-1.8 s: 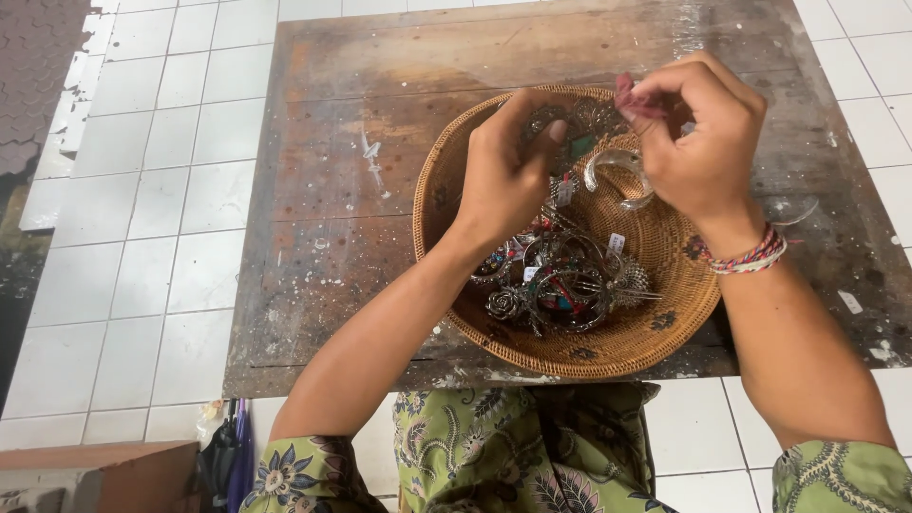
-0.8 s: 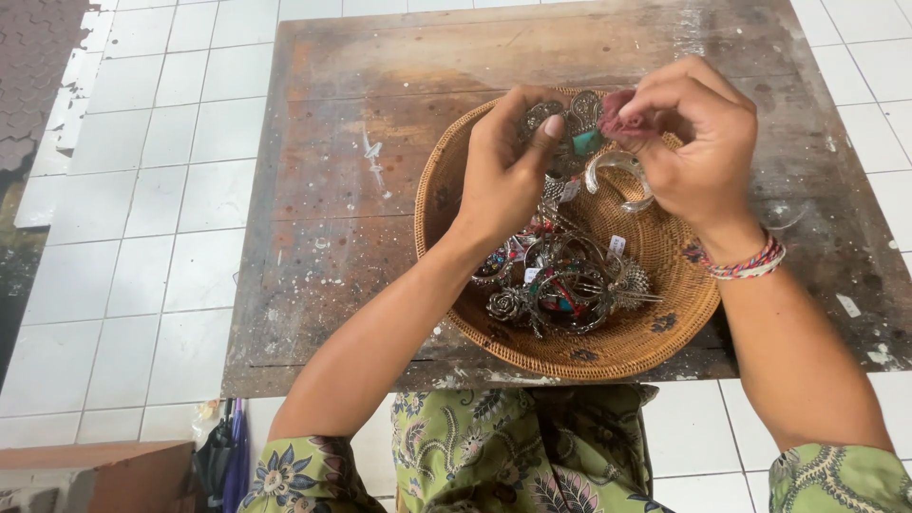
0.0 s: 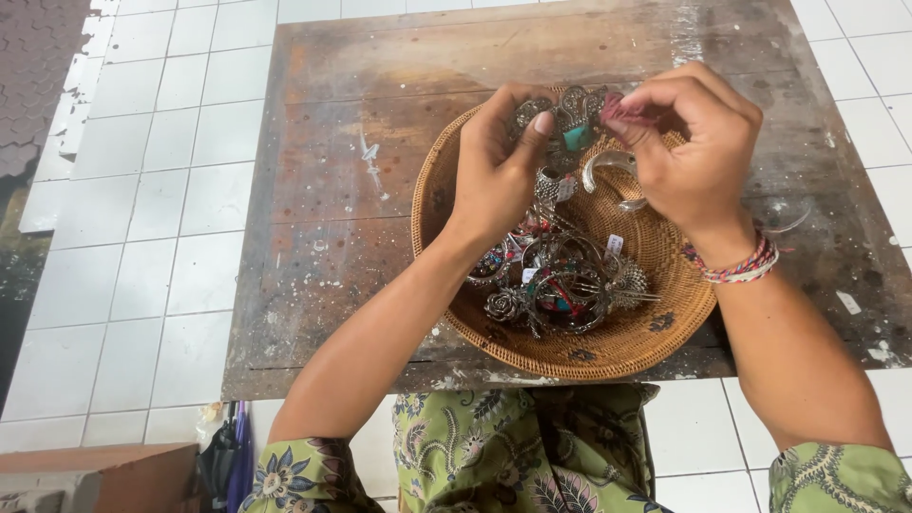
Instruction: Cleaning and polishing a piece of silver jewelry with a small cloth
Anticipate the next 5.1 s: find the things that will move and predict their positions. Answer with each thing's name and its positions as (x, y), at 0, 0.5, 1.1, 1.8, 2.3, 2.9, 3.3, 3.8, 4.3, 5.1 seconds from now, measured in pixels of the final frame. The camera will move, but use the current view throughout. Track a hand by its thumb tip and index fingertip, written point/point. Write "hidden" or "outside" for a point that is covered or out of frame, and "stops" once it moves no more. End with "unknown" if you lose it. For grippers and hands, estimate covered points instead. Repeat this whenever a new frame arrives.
silver filigree brooch with turquoise stone: (574, 128) (568, 121) (571, 127) (583, 146) (579, 151) (574, 148) (585, 139) (581, 143) (579, 144) (590, 147)
small maroon polishing cloth: (620, 111) (609, 137) (626, 111) (611, 134) (609, 141) (603, 144) (627, 116) (612, 129) (612, 138) (628, 111)
left hand: (551, 116)/(556, 108) (541, 108)/(547, 95) (551, 116)/(553, 105) (567, 147)/(584, 126) (568, 147)/(583, 132) (561, 148)/(580, 125) (567, 143)/(577, 125) (566, 144)/(576, 123) (564, 141)/(577, 119) (568, 147)/(580, 131)
right hand: (604, 105)/(623, 107) (597, 126)/(605, 132) (611, 100)/(625, 106) (607, 113)/(610, 121) (601, 122)/(601, 131) (590, 131)/(595, 141) (612, 107)/(632, 108) (608, 113)/(612, 120) (608, 117)/(605, 132) (626, 96)/(624, 106)

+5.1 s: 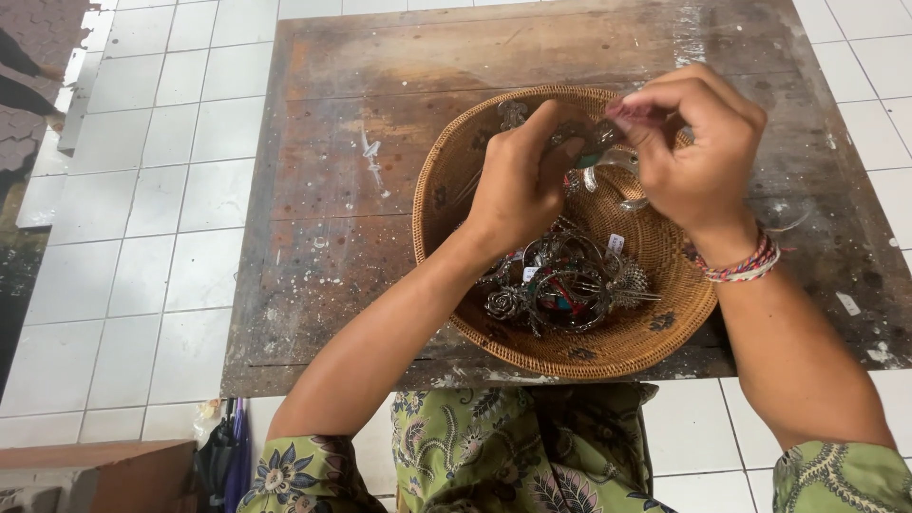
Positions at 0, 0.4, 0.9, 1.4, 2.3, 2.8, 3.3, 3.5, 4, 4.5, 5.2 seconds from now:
silver filigree brooch with turquoise stone: (593, 147) (579, 152) (582, 139) (576, 133) (583, 136) (584, 132) (588, 166) (581, 169) (574, 183) (569, 193) (583, 178)
small maroon polishing cloth: (631, 111) (603, 140) (620, 122) (620, 120) (630, 114) (653, 101) (621, 145) (615, 144) (604, 146) (605, 163) (614, 147)
left hand: (571, 146)/(583, 130) (571, 147)/(584, 130) (560, 131)/(567, 117) (554, 120)/(562, 110) (561, 121)/(566, 111) (568, 135)/(557, 109) (597, 159)/(592, 129) (590, 148)/(584, 124) (575, 129)/(600, 129) (600, 143)/(608, 146) (594, 137)/(596, 155)
right hand: (629, 96)/(627, 106) (592, 130)/(598, 129) (614, 104)/(625, 107) (600, 115)/(615, 116) (607, 111)/(631, 108) (665, 76)/(669, 74) (616, 115)/(630, 114) (619, 114)/(633, 113) (600, 125)/(624, 123) (595, 141)/(609, 144) (618, 130)/(618, 132)

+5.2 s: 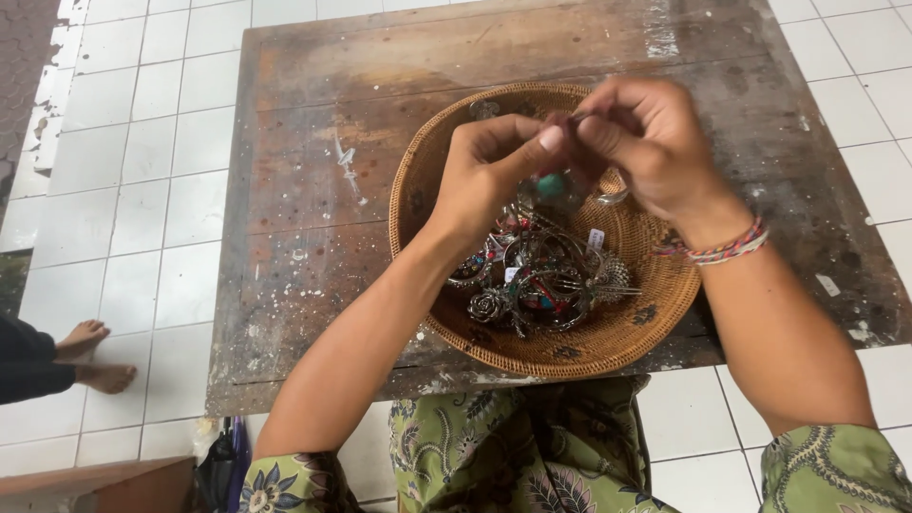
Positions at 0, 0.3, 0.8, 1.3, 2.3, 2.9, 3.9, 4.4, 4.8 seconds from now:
silver filigree brooch with turquoise stone: (549, 180) (549, 183) (548, 183) (540, 180) (544, 188) (547, 191) (537, 181) (531, 166) (539, 180)
small maroon polishing cloth: (577, 147) (579, 157) (581, 159) (579, 160) (576, 161) (574, 158) (578, 157) (597, 108) (584, 149)
left hand: (555, 138)/(560, 155) (569, 156)/(573, 153) (568, 149)/(566, 156) (553, 138)/(556, 153) (555, 147)/(554, 162) (553, 150)/(552, 167) (552, 143)/(556, 151) (538, 129)/(541, 140) (557, 145)/(559, 150)
right hand: (580, 129)/(581, 131) (568, 134)/(573, 137) (570, 136)/(575, 135) (575, 139)/(574, 131) (564, 134)/(570, 145) (562, 136)/(572, 142) (569, 143)/(565, 142) (609, 84)/(616, 84) (563, 144)/(563, 119)

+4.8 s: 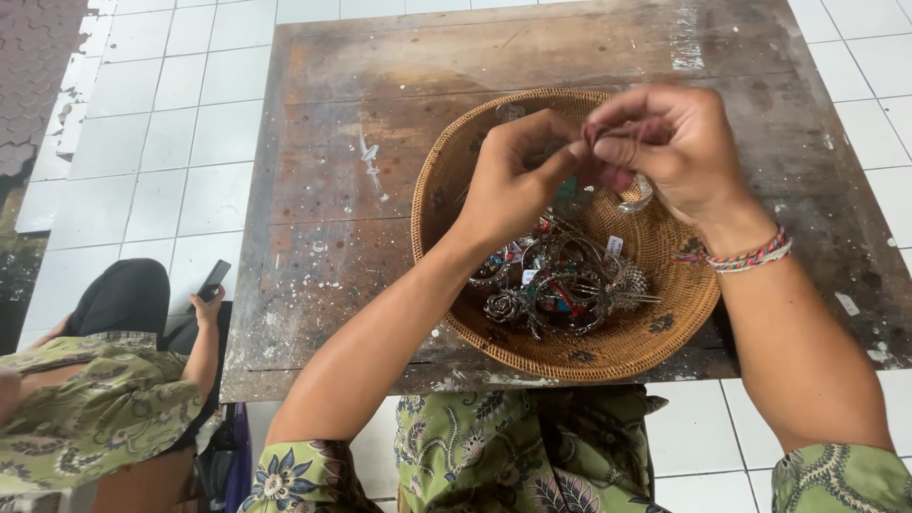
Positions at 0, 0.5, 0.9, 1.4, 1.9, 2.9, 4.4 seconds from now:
silver filigree brooch with turquoise stone: (567, 182) (570, 137) (572, 136) (579, 150) (587, 140) (587, 138) (593, 137)
small maroon polishing cloth: (613, 154) (638, 124) (653, 117) (620, 144) (640, 126) (625, 120) (637, 114)
left hand: (588, 148)/(589, 154) (570, 141)/(558, 101) (569, 133)/(553, 136) (576, 132)/(592, 129) (576, 137)/(585, 120) (564, 126)/(584, 115) (573, 139)/(585, 117)
right hand: (593, 149)/(593, 124) (626, 112)/(634, 94) (650, 102)/(653, 84) (604, 128)/(616, 115) (631, 115)/(644, 94) (623, 118)/(634, 110) (618, 115)/(629, 92)

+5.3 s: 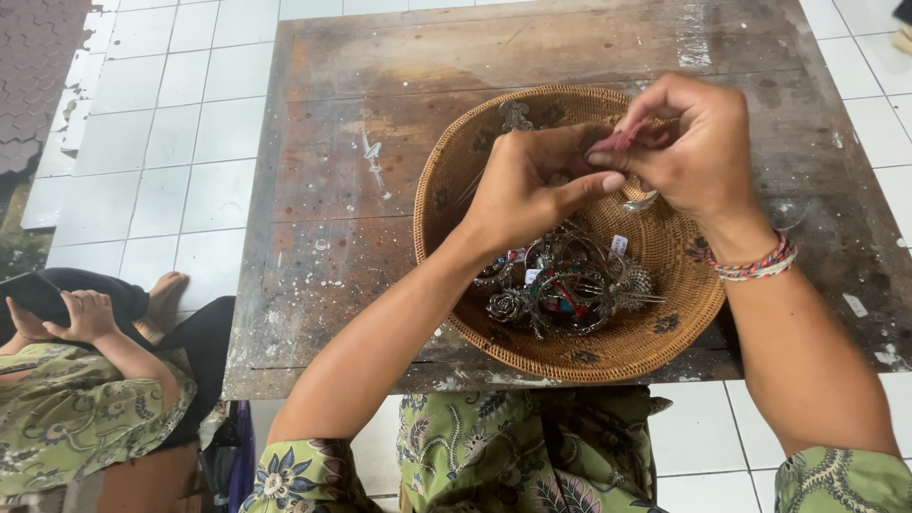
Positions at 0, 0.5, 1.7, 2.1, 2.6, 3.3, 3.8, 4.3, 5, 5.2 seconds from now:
silver filigree brooch with turquoise stone: (593, 151) (596, 165) (608, 152) (601, 131) (617, 139) (612, 135) (610, 143) (613, 135) stops
small maroon polishing cloth: (624, 138) (596, 142) (587, 131) (536, 119) (529, 120) (575, 104) (574, 132) (575, 137) (577, 139) (577, 145)
left hand: (624, 188)/(624, 136) (591, 148)/(611, 139) (583, 140)/(599, 106) (531, 104)/(518, 130) (538, 106)/(527, 112) (542, 100)/(577, 125) (577, 131)/(586, 114) (581, 129)/(575, 130) (566, 127)/(578, 119) (579, 141)/(580, 130)
right hand: (584, 151)/(623, 132) (605, 139)/(614, 121) (615, 137)/(623, 124) (618, 123)/(632, 112) (642, 118)/(650, 107) (627, 113)/(639, 111) (618, 140)/(628, 119) (599, 143)/(609, 131) (613, 155)/(624, 117) (637, 138)/(633, 109)

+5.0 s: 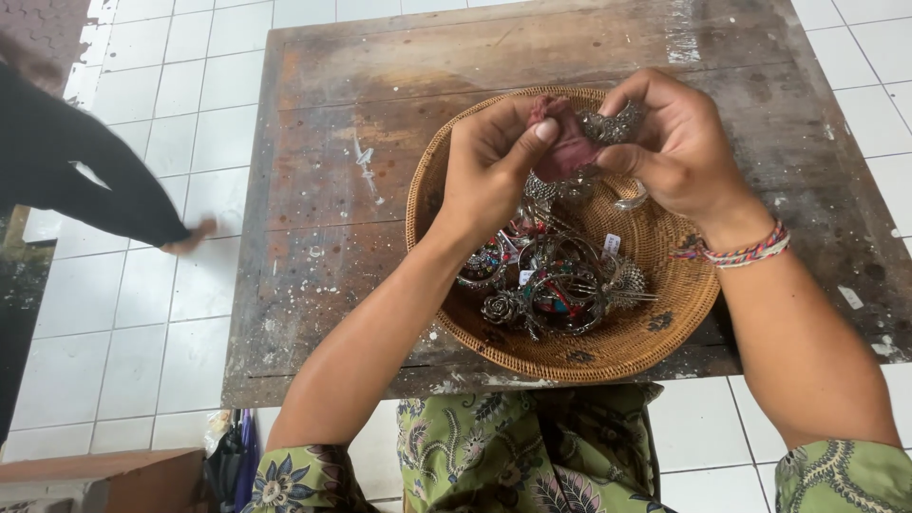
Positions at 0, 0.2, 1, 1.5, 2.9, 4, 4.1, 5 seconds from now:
silver filigree brooch with turquoise stone: (604, 134) (604, 140) (606, 134) (605, 135) (613, 109) (592, 137) stops
small maroon polishing cloth: (563, 141) (563, 147) (561, 155) (569, 153) (546, 113) (550, 133) stops
left hand: (552, 130)/(564, 121) (564, 143)/(564, 132) (579, 146)/(543, 159) (586, 143)/(545, 168) (481, 83)/(553, 111) (574, 136)/(547, 143) stops
right hand: (599, 156)/(610, 117) (622, 138)/(618, 109) (588, 151)/(589, 141) (587, 155)/(588, 151) (632, 88)/(641, 78) (600, 128)/(606, 114) stops

